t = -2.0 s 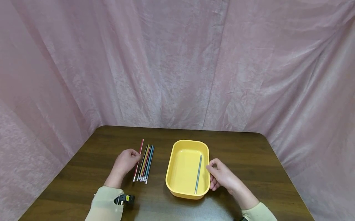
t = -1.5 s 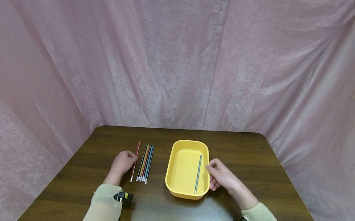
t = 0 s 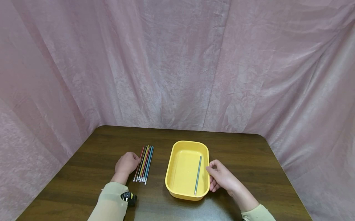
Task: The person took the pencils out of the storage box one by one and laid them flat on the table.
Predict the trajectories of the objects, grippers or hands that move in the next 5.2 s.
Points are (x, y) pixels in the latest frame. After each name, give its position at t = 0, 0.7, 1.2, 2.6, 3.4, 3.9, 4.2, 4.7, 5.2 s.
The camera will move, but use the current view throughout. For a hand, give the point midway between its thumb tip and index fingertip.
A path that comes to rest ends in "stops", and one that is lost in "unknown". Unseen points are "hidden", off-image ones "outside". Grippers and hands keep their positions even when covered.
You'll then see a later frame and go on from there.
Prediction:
left hand: (137, 161) (138, 161) (138, 160) (148, 150) (165, 151) (177, 155) (185, 159) (193, 163) (195, 167)

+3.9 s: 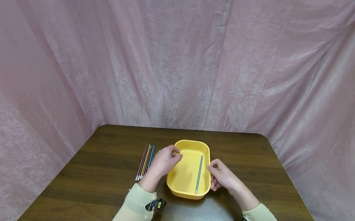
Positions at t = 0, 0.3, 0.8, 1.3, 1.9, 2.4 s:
left hand: (179, 154) (186, 158) (194, 163) (196, 166) (198, 169) (198, 171)

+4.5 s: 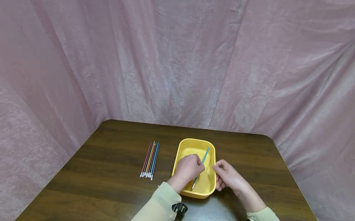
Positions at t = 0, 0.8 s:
teal pencil: (201, 168) (194, 162)
left hand: (198, 168) (192, 161)

